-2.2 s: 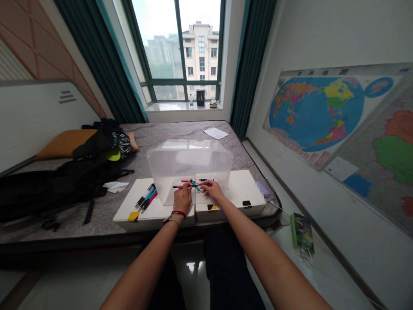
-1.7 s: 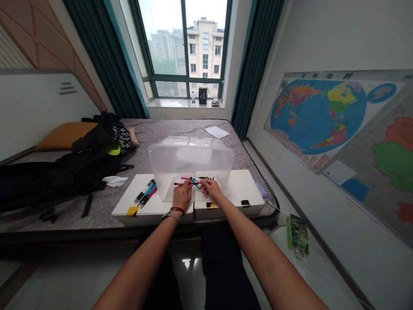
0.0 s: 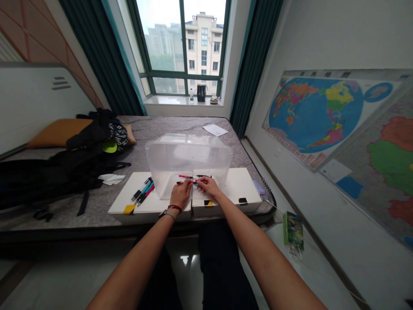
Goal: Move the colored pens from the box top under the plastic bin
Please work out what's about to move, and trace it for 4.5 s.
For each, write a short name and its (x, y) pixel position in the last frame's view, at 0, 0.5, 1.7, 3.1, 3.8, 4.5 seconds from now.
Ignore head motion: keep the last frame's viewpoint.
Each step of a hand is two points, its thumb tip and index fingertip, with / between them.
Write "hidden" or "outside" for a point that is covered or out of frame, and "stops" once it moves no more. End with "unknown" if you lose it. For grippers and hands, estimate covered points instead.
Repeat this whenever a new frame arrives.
pink pen with black cap: (186, 183) (185, 183) (183, 183) (178, 183) stops
right hand: (196, 181)/(198, 183) (198, 179)/(197, 182) (200, 179)/(201, 180) (206, 176)/(207, 175) (201, 178)/(201, 176) (202, 179)/(201, 177)

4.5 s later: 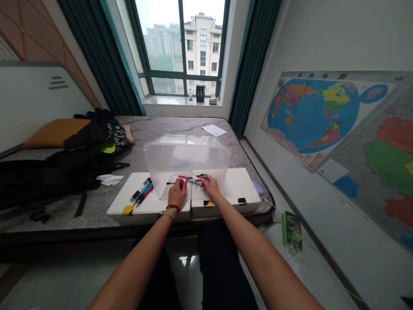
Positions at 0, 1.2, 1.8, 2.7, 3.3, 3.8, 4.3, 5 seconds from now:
right hand: (201, 179)/(200, 178) (198, 180)/(198, 178) (197, 183)/(197, 184) (197, 181)/(197, 183) (198, 181)/(198, 184) (194, 184)/(194, 187) (217, 226)/(221, 228) (197, 199)/(198, 202)

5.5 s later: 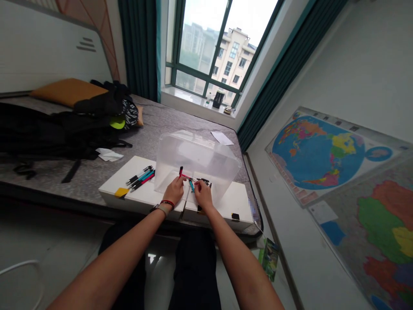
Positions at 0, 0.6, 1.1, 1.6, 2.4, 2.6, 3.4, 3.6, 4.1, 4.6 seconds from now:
pink pen with black cap: (180, 176) (192, 181) (193, 182) (194, 183) (195, 183) stops
red pen with black tip: (145, 181) (145, 181) (145, 181) (145, 181) (145, 181) (145, 181) (149, 177) (149, 175) (176, 197) (196, 182)
left hand: (181, 184)/(187, 181) (191, 187)/(193, 182) (188, 187)/(188, 187) (188, 181)/(190, 181) (149, 179)/(148, 178) (151, 177)/(148, 178) (151, 178)/(148, 180) (151, 177)/(146, 179) (173, 204)/(170, 204) (192, 186)/(195, 184)
right hand: (197, 185)/(194, 184) (197, 187)/(196, 187) (196, 188)/(195, 188) (200, 188)/(197, 187) (200, 187)/(199, 187) (200, 187)/(199, 187) (200, 187)/(199, 187) (199, 187)/(199, 187) (199, 184)/(200, 191) (205, 177)/(203, 190)

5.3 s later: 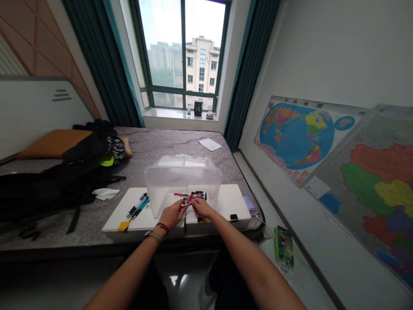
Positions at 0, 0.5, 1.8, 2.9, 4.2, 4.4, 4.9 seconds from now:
red pen with black tip: (185, 206) (188, 210) (189, 213) (187, 213) (183, 212) (182, 213) (179, 211)
right hand: (191, 201)/(193, 209) (191, 203)/(193, 207) (195, 198)/(195, 205) (193, 200)/(194, 207) (198, 195)/(199, 199) stops

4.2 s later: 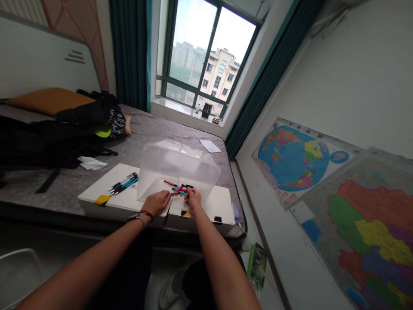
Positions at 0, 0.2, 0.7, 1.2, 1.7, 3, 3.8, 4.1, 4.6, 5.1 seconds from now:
red pen with black tip: (174, 194) (175, 194) (173, 191) (163, 182) (166, 187) (170, 195) (175, 197) stops
left hand: (172, 196)/(168, 199) (172, 196)/(169, 199) (169, 197)/(171, 195) (162, 192)/(166, 183) (165, 195)/(170, 183) (168, 197)/(173, 193) (172, 197)/(174, 195) stops
right hand: (189, 187)/(189, 192) (193, 186)/(189, 191) (191, 187)/(186, 192) (190, 188)/(187, 192) (183, 190)/(182, 198) (173, 201)/(175, 201) (184, 193)/(182, 197) (186, 191)/(185, 196) (182, 190)/(182, 201) unknown

